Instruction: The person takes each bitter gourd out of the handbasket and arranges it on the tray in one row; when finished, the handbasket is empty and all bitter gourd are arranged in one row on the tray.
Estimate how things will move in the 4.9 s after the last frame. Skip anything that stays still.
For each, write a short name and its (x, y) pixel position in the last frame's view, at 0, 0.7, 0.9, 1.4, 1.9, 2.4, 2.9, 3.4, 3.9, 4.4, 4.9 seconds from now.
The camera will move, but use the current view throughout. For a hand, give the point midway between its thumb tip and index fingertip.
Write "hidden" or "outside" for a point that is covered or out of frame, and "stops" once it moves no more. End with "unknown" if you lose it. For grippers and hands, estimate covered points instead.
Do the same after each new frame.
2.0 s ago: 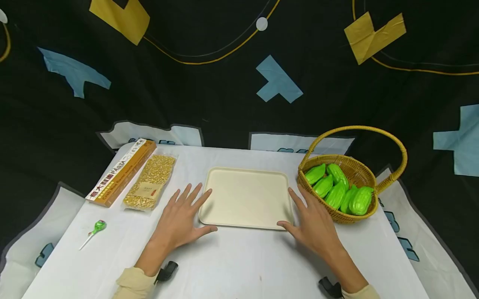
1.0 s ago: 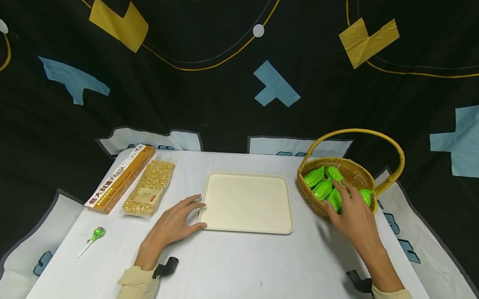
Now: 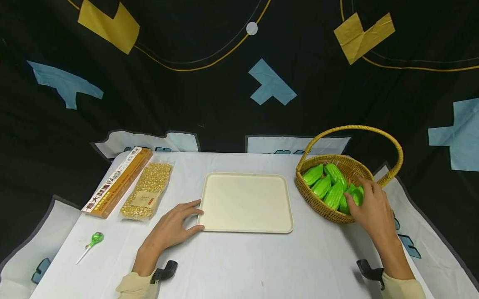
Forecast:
green bitter gourd: (358, 197) (358, 195) (357, 194) (355, 191) (347, 186) (341, 185) (339, 185) (330, 185) (311, 184) (294, 184) (280, 186)
right hand: (345, 185) (348, 188) (349, 188) (350, 189) (342, 186) (337, 185) (335, 186) (326, 187) (310, 186) (292, 186) (278, 188)

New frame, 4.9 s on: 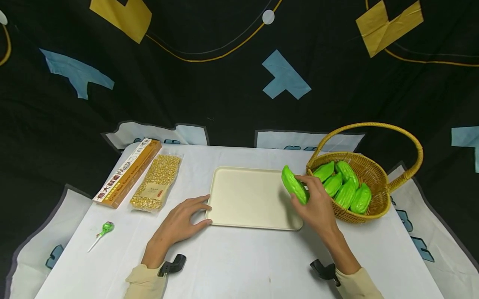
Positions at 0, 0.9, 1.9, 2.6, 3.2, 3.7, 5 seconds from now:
green bitter gourd: (295, 185) (269, 181) (242, 180) (228, 180) (223, 178) (221, 180) (220, 182)
right hand: (288, 185) (262, 182) (236, 179) (221, 179) (218, 175) (215, 174) (237, 167)

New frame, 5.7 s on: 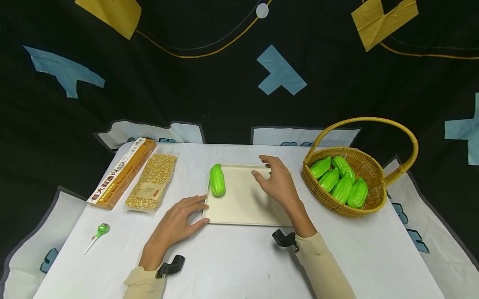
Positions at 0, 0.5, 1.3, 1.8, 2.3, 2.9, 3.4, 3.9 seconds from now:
right hand: (251, 164) (272, 168) (305, 170) (320, 173) (331, 178) (341, 184) (337, 182) (335, 182)

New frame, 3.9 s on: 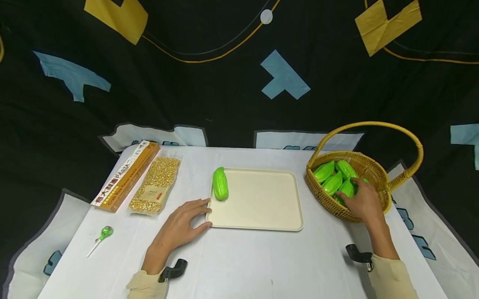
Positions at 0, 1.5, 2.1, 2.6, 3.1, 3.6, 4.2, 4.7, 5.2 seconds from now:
green bitter gourd: (346, 190) (348, 185) (340, 185) (330, 187) (322, 189) (312, 191) (291, 195) (278, 196) (267, 195)
right hand: (339, 186) (342, 178) (333, 179) (323, 181) (316, 183) (305, 185) (284, 189) (270, 189) (260, 188)

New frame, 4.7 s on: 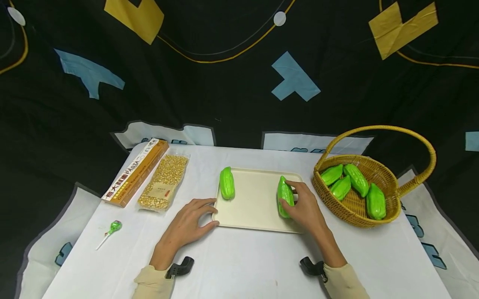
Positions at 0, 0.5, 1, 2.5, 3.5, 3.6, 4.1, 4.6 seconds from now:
green bitter gourd: (285, 197) (275, 196) (263, 192) (242, 184) stops
right hand: (277, 190) (267, 189) (255, 186) (235, 176) (236, 174) (237, 174) (243, 174) (257, 171)

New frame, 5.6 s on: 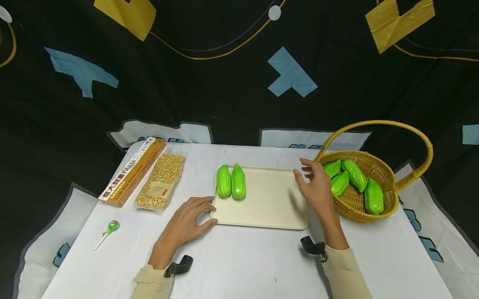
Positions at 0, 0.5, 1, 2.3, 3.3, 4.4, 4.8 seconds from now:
right hand: (291, 165) (309, 166) (320, 167) (335, 176) (332, 177) (335, 173) (336, 169)

